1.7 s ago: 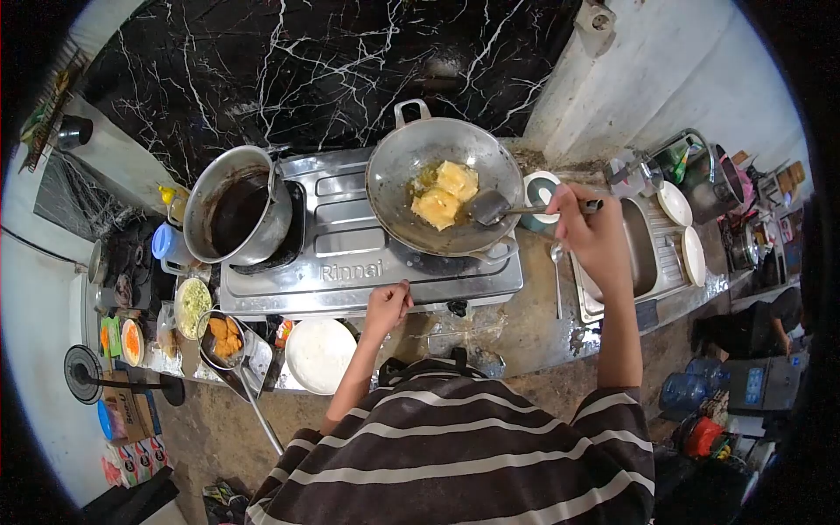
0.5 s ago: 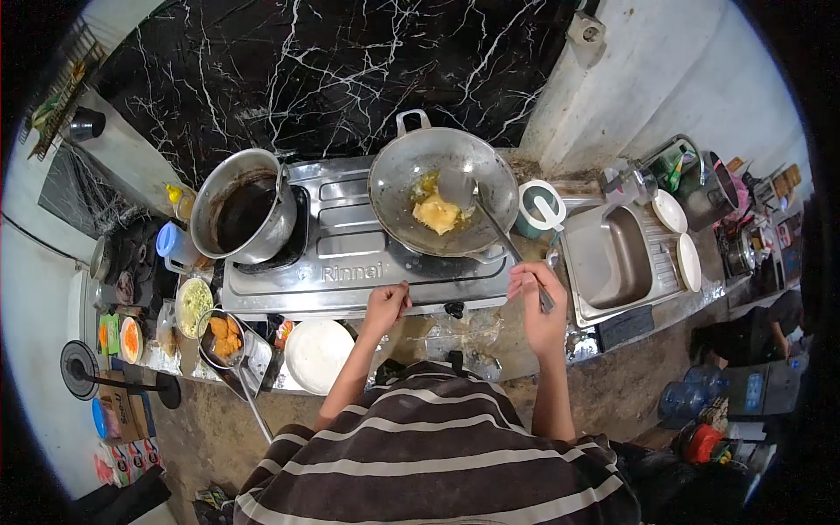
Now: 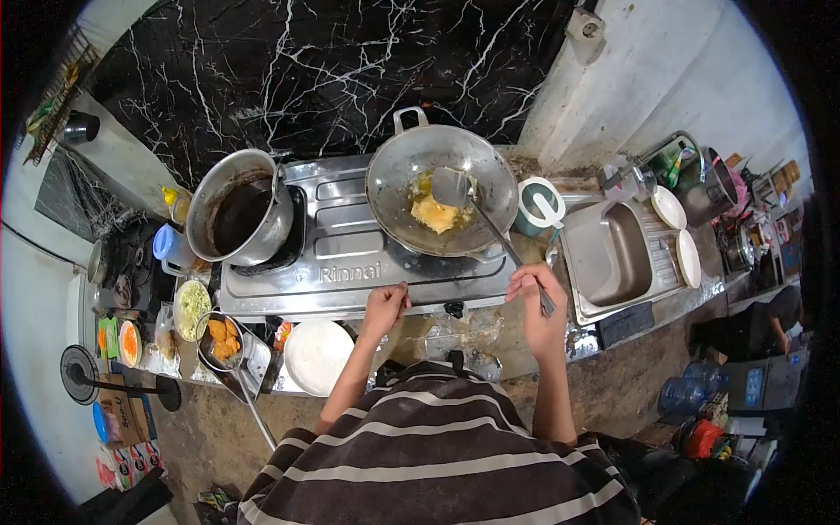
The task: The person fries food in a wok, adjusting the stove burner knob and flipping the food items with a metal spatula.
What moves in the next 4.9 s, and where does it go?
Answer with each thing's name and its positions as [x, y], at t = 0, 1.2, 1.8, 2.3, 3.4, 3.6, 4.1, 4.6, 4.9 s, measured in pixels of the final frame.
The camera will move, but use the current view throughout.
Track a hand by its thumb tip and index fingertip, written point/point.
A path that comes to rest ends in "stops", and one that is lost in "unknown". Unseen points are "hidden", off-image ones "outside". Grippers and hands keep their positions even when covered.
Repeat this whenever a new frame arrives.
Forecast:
long metal spatula: [495, 232] [499, 273] [495, 234] [512, 215] [512, 211] [517, 203] [507, 211] [498, 215] [493, 218]
right hand: [528, 279]/[516, 281] [537, 312]/[522, 323] [542, 256]/[531, 280] [572, 232]/[550, 259] [567, 239]/[552, 265] [564, 235]/[549, 258] [529, 252]/[532, 258] [519, 265]/[521, 265] [516, 269]/[518, 269]

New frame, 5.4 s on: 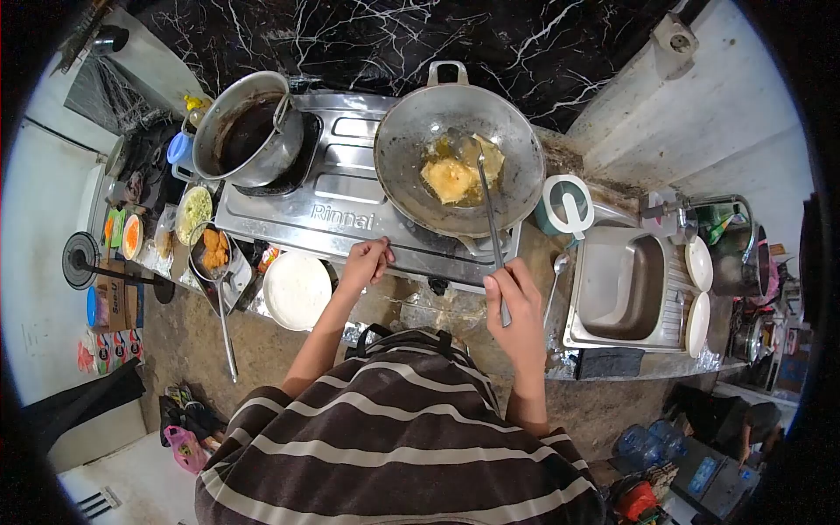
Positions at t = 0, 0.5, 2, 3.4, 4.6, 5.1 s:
long metal spatula: [491, 220] [490, 226] [483, 208] [470, 204] [513, 213] [513, 218]
golden fried square piece: [490, 157] [481, 160] [472, 161] stops
right hand: [489, 280]/[494, 280] [492, 296]/[498, 294] [486, 267]/[491, 265] [476, 260]/[480, 258] [531, 273]/[533, 287] [521, 284]/[527, 289]

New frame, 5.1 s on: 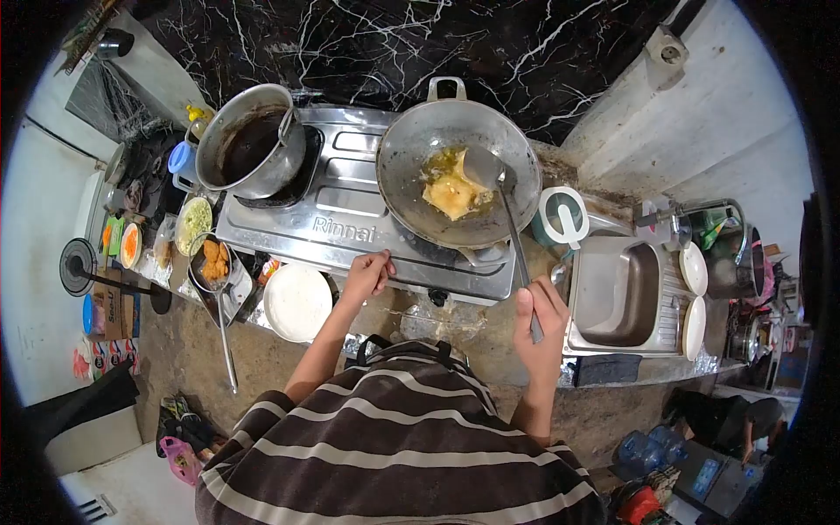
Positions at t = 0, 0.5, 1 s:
golden fried square piece: [472, 176] [493, 164] [497, 161]

